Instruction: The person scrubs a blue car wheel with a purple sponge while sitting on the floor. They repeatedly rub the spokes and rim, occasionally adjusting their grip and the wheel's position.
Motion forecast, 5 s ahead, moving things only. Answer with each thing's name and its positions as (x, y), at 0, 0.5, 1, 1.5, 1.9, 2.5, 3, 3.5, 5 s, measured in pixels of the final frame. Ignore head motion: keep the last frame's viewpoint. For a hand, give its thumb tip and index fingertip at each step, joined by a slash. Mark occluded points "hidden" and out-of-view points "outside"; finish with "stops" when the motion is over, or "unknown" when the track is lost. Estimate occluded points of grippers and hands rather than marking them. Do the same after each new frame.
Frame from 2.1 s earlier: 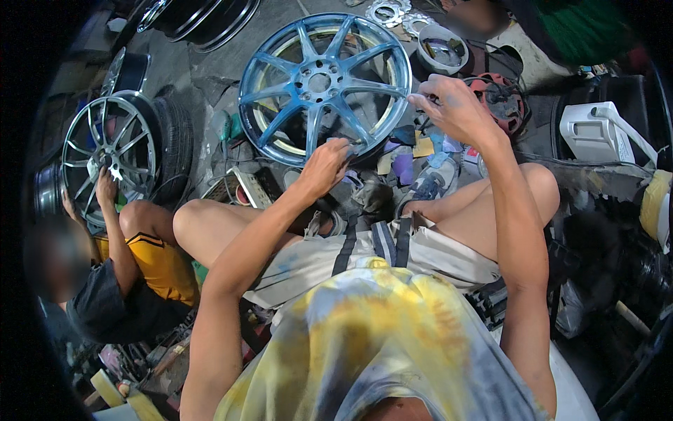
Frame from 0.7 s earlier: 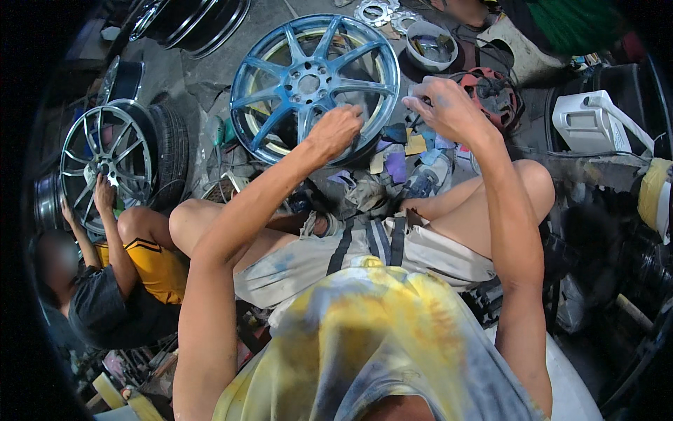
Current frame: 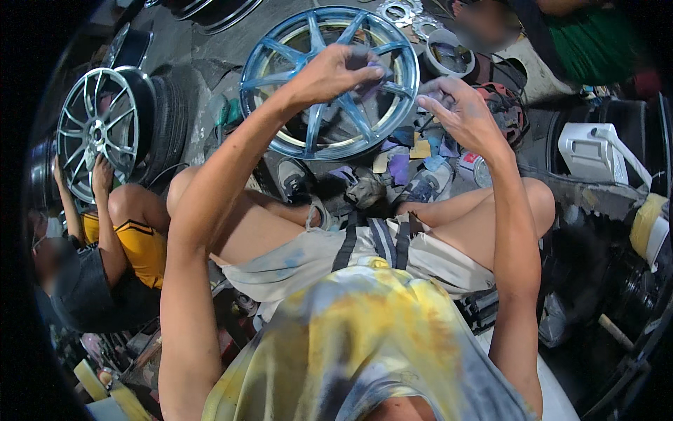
blue alloy car wheel: (328, 82) (317, 79) (317, 79) (312, 71) (308, 70) (313, 72) (314, 74) (337, 80) (332, 63)
purple sanding sponge: (368, 76) (407, 66) (449, 107) (424, 101) (426, 108) (427, 109) (425, 108) (444, 116) (416, 117)
left hand: (384, 79)/(381, 81) (394, 49)/(396, 53) (324, 18)/(322, 15) (262, 6)/(249, 13) (250, 10)/(239, 18) (259, 14)/(239, 23) (265, 21)/(256, 23) (295, 90)/(282, 90) (276, 22)/(270, 30)
right hand: (421, 99)/(430, 94) (413, 53)/(404, 51) (437, 98)/(443, 98) (420, 97)/(422, 97) (419, 96)/(421, 98) (418, 96)/(419, 94) (418, 100)/(419, 100) (431, 110)/(431, 114) (408, 124)/(410, 123)

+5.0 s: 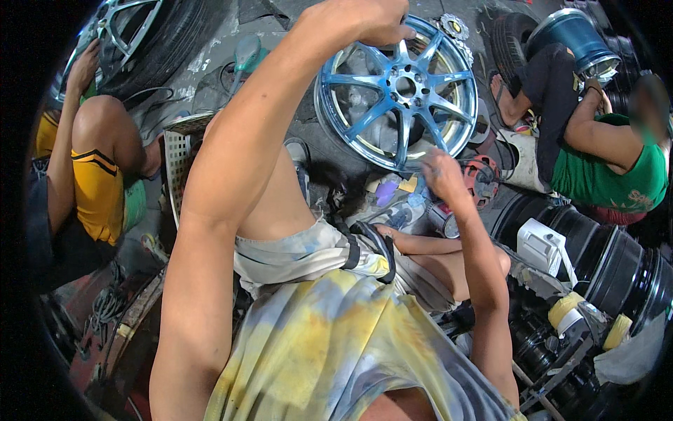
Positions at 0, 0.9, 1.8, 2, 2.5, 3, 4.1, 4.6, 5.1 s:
purple sanding sponge: (429, 162) (437, 156) (432, 157) (440, 162) (417, 162) (415, 171) (424, 174) (417, 164) (437, 173)
left hand: (409, 32)/(388, 28) (409, 37)/(391, 29) (405, 41)/(388, 31) (406, 40)/(389, 30) (410, 45)/(390, 36) (412, 44)/(393, 32) (411, 53)/(396, 44) unknown
right hand: (420, 165)/(421, 164) (425, 157)/(426, 154) (427, 155)/(431, 155) (426, 162)/(427, 162) (414, 161)/(414, 160) (416, 170)/(416, 169) (419, 169)/(419, 169) (421, 165)/(422, 164) (430, 168)/(431, 164)

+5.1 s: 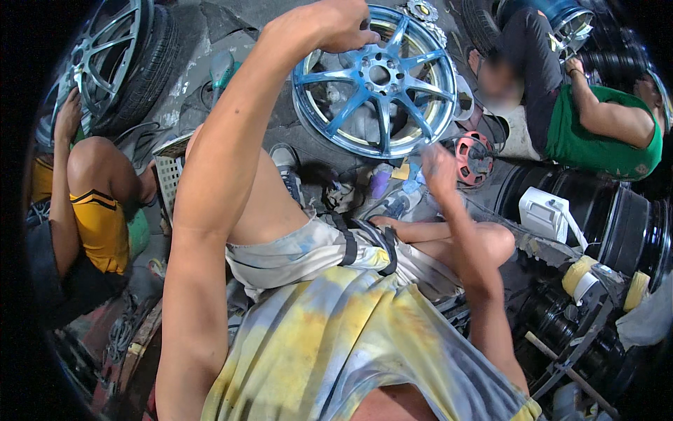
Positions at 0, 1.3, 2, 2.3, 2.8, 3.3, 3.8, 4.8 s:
purple sanding sponge: (426, 156) (424, 155) (439, 149) (437, 144) (439, 142) (439, 141) (442, 140) (417, 180)
right hand: (418, 152)/(419, 148) (423, 148)/(426, 148) (435, 142)/(434, 144) (434, 137)/(434, 141) (436, 135)/(435, 141) (435, 134)/(433, 140) (435, 131)/(434, 140) (400, 189)/(411, 187)

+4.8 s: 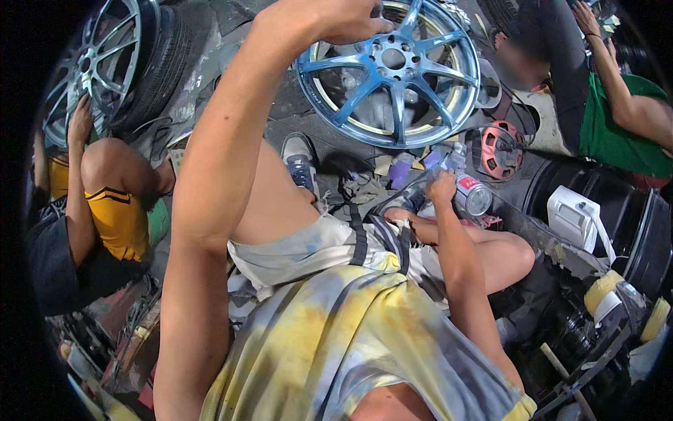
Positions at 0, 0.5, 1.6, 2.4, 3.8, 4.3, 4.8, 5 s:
purple sanding sponge: (442, 168) (448, 161) (396, 139) (390, 138) (388, 137) (383, 135) (385, 135) (363, 128)
left hand: (378, 25)/(356, 21) (360, 22)/(336, 19) (312, 40)/(302, 52) stops
right hand: (424, 177)/(435, 176) (434, 164)/(436, 166) (392, 145)/(389, 138) (388, 147)/(381, 140) (387, 146)/(382, 141) (385, 144)/(383, 142) (380, 142)/(376, 136) (374, 138)/(369, 132)

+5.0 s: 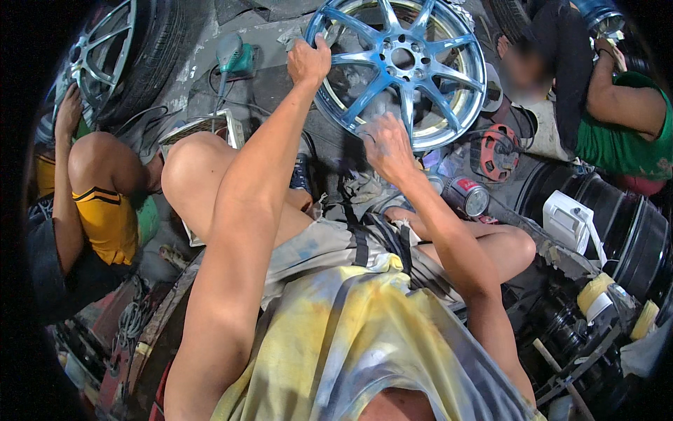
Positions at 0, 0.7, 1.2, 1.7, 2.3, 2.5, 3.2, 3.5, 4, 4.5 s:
purple sanding sponge: (368, 131) (379, 146) (369, 130) (382, 138) (386, 144) (370, 138) (385, 138) (385, 139) (413, 144) (452, 150)
left hand: (322, 34)/(306, 47) (322, 36)/(307, 47) (322, 36)/(306, 47) (323, 34)/(305, 45) (320, 35)/(301, 46) (321, 36)/(302, 47) (322, 36)/(302, 46) (323, 36)/(303, 47) (323, 35)/(302, 45) (367, 147)/(366, 134)
right hand: (379, 141)/(374, 134) (380, 155)/(373, 143) (378, 142)/(373, 135) (376, 143)/(372, 135) (381, 153)/(376, 144) (377, 155)/(369, 142) (377, 142)/(372, 136) (385, 146)/(380, 141) (421, 149)/(413, 141) (449, 141)/(455, 143)

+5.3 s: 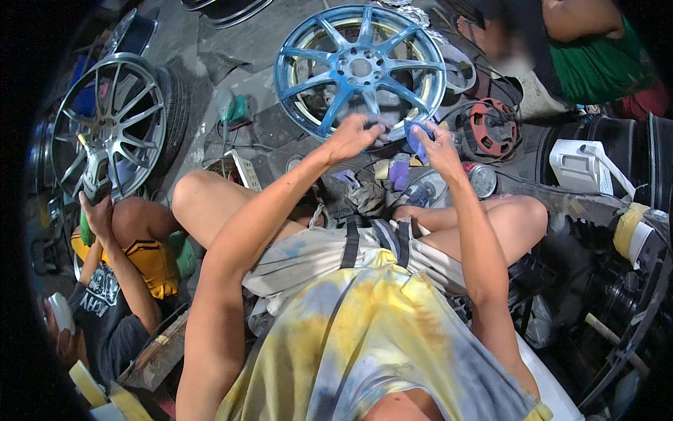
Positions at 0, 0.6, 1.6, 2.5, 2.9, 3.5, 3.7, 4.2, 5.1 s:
purple sanding sponge: (417, 139) (389, 136) (365, 146) (365, 146) (365, 149) (361, 139) (364, 137) stops
left hand: (384, 135)/(386, 129) (387, 128)/(386, 130) (367, 149)/(363, 140) (370, 147)/(361, 144) (368, 147)/(361, 146) (367, 140)/(359, 136) (371, 152)/(369, 145) (370, 150)/(373, 146) (368, 149)/(366, 141)
right hand: (411, 129)/(412, 128) (400, 133)/(394, 133) (412, 74)/(416, 84) stops

